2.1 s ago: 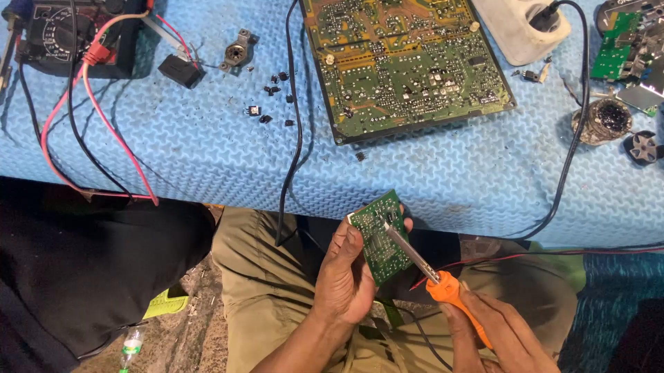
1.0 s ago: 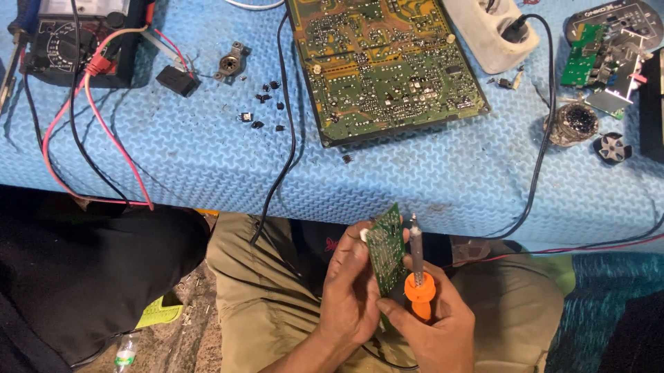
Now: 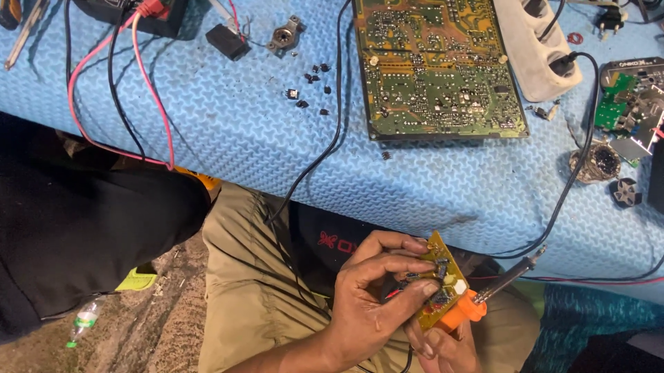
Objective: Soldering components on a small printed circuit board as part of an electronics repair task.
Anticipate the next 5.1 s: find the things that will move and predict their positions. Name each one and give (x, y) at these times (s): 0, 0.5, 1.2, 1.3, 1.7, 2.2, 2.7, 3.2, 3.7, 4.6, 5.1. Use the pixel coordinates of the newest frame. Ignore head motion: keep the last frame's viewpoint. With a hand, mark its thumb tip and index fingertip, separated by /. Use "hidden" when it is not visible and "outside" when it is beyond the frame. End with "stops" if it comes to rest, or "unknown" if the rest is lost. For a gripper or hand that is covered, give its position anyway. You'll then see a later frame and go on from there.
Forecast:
small green and yellow circuit board: (441, 281) (438, 288) (448, 286) (445, 284) (443, 289) (420, 278) (405, 249) (403, 248) (400, 270) (398, 255) (403, 238)
orange-handled soldering iron: (470, 305) (474, 313) (489, 317) (488, 315) (491, 331) (466, 341) (453, 304) (451, 301) (452, 327) (495, 312) (525, 311)
left hand: (432, 281)/(429, 269) (426, 288)/(426, 280) (427, 290)/(426, 286) (426, 287)/(424, 284) (423, 287)/(425, 279) (403, 257)/(414, 254) (383, 227)/(397, 225) (383, 227)/(387, 217) (389, 238)/(392, 230) (408, 233)/(419, 229) (408, 227)/(424, 221)
right hand: (430, 324)/(421, 278) (425, 330)/(428, 282) (433, 324)/(444, 289) (432, 323)/(443, 283) (431, 332)/(454, 278) (406, 332)/(432, 286) (396, 298)/(414, 279) (395, 297)/(421, 264) (391, 329)/(415, 288) (442, 291)/(462, 265) (470, 290)/(489, 275)

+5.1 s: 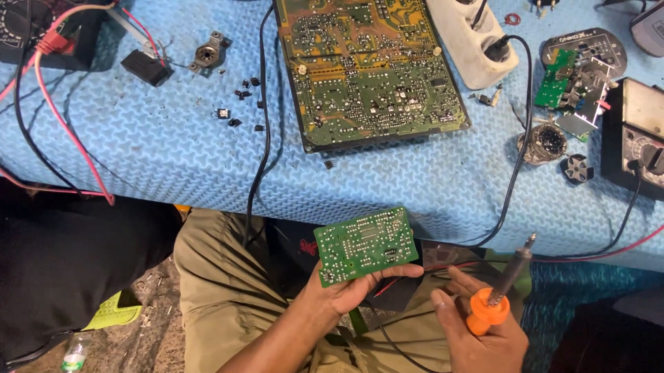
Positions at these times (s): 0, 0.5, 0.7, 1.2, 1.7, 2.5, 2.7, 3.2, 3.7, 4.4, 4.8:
orange-handled soldering iron: (490, 306) (451, 273) (448, 274) (461, 284) (490, 294) (483, 279) stops
left hand: (369, 234)/(385, 225) (374, 229)/(388, 222) (376, 225)/(388, 218) (376, 228)/(387, 223) (374, 229)/(381, 224) (374, 223)/(385, 219) (373, 224)/(386, 219) (374, 227)/(385, 219) (374, 228)/(384, 219) (380, 234)/(391, 222) (385, 235)/(394, 224)
right hand: (436, 291)/(454, 272) (398, 268)/(418, 240) (398, 264)/(419, 241) (415, 278)/(446, 246) (500, 307)/(506, 282) (496, 284)/(493, 265) (496, 282)/(491, 262) (490, 279)/(493, 260) (499, 279)/(497, 260) (495, 280)/(495, 263) (499, 284)/(494, 261)

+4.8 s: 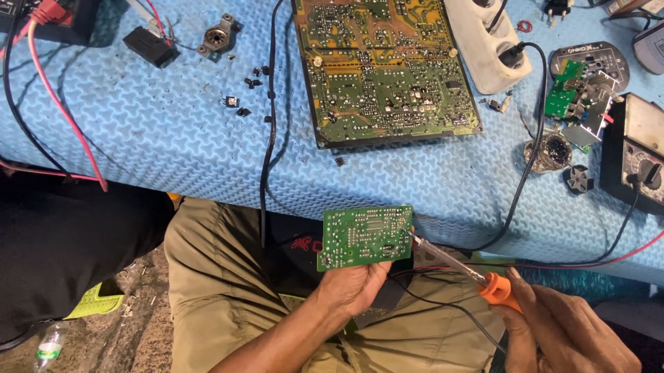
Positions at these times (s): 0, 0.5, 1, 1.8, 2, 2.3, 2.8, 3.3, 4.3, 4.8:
small green and yellow circuit board: (366, 236) (365, 237) (364, 231) (365, 233) (366, 241) (413, 300) (459, 337) (456, 339) (459, 326) (459, 326)
orange-handled soldering iron: (495, 288) (495, 290) (496, 289) (497, 292) (505, 299) (478, 317) (482, 303) (488, 309) (488, 312) (495, 317)
left hand: (391, 237)/(399, 226) (389, 237)/(395, 226) (389, 241)/(392, 232) (389, 244)/(389, 240) (387, 252)/(386, 247) (414, 269)/(409, 264) (455, 304)/(453, 295) (465, 336)/(457, 313) (449, 325)/(446, 318) (450, 329)/(448, 323)
right hand: (510, 293)/(505, 270) (505, 296)/(506, 273) (507, 298)/(507, 270) (513, 298)/(508, 273) (499, 317)/(510, 282) (440, 322)/(431, 278) (459, 334)/(443, 290) (468, 326)/(443, 290) (434, 364)/(447, 296) (430, 361)/(454, 289)

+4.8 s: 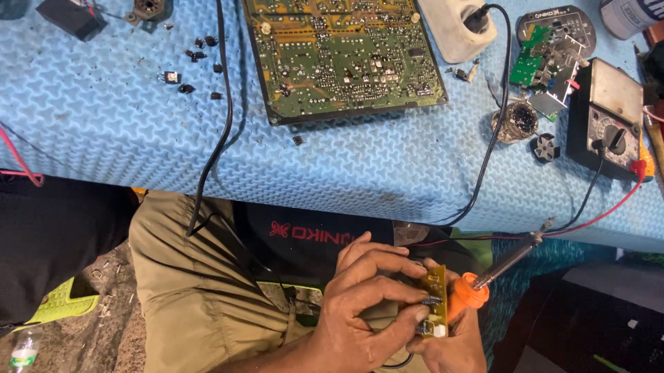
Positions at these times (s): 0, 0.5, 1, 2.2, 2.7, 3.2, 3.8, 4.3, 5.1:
small green and yellow circuit board: (435, 303) (422, 290) (411, 293) (417, 286) (413, 290) (411, 290) (409, 291) (398, 300) (432, 334)
orange-handled soldering iron: (471, 290) (468, 290) (455, 292) (462, 289) (456, 290) (454, 292) (453, 292) (444, 299) (465, 307)
small black cylindrical capacitor: (431, 300) (415, 288) (411, 291) hidden (336, 134) stops
tiny black transistor: (297, 140) (297, 140) (297, 140) hidden hidden hidden (305, 133) (334, 196) (382, 301)
left hand: (423, 307)/(421, 301) (411, 288)/(410, 288) (407, 293)/(405, 295) (334, 147)/(337, 131) (336, 148)/(333, 126) (318, 150)/(309, 148) (312, 142)/(305, 132) (335, 257)/(332, 255) (384, 307)/(383, 302)
right hand: (408, 339)/(431, 266) (397, 325)/(425, 256) (389, 327)/(411, 261) (404, 325)/(406, 259) (400, 328)/(406, 262) (396, 330)/(400, 265) (395, 327)/(398, 264) (389, 342)/(401, 269) (462, 366)/(402, 292)

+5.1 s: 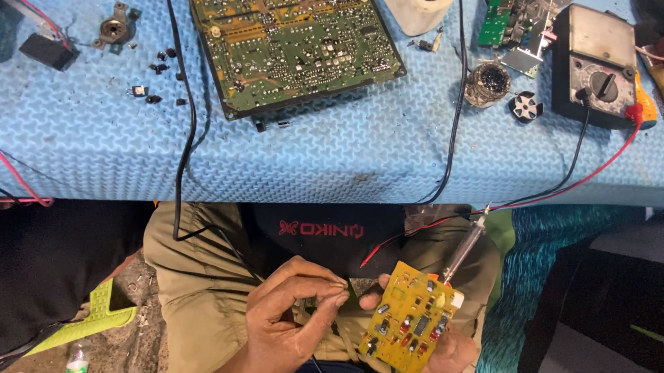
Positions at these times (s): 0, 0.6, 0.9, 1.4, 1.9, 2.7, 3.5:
small green and yellow circuit board: (411, 317) (392, 311) (378, 300) (361, 298) (355, 291) (318, 266) (321, 260)
orange-handled soldering iron: (443, 287) (433, 294) (424, 303) (420, 310) (425, 301) (567, 231) (591, 115)
left hand: (343, 292)/(340, 287) (355, 307)/(354, 285) (357, 320)/(357, 289) (336, 289)/(346, 256) (344, 280)/(343, 254) (318, 256)/(312, 230) (320, 251)/(312, 224)
right hand: (438, 346)/(385, 278) (395, 346)/(386, 271) (365, 335)/(382, 264) (370, 320)/(390, 267) (367, 294)/(384, 266) (550, 227)/(588, 221) (627, 147)/(617, 87)

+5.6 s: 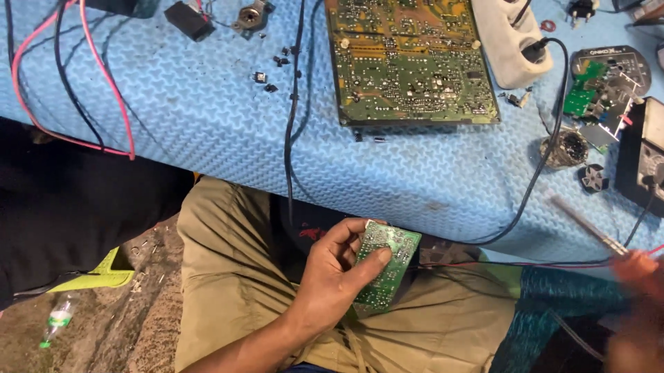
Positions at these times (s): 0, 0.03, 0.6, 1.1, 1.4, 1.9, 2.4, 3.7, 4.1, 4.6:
small green and yellow circuit board: (386, 265) (387, 264) (396, 278) stops
orange-handled soldering iron: (633, 265) (618, 272) (481, 321) (469, 318) (469, 317) (467, 317) (465, 318) (464, 323) stops
left hand: (385, 250)/(385, 229) (386, 250)/(385, 228) (399, 267)/(395, 245) stops
right hand: (591, 282)/(606, 272) (591, 282)/(606, 272) (491, 334)/(496, 318) (472, 332)/(490, 318) (477, 326)/(487, 319) (474, 325)/(485, 321) (468, 325)/(486, 325) (470, 333)/(485, 325) stops

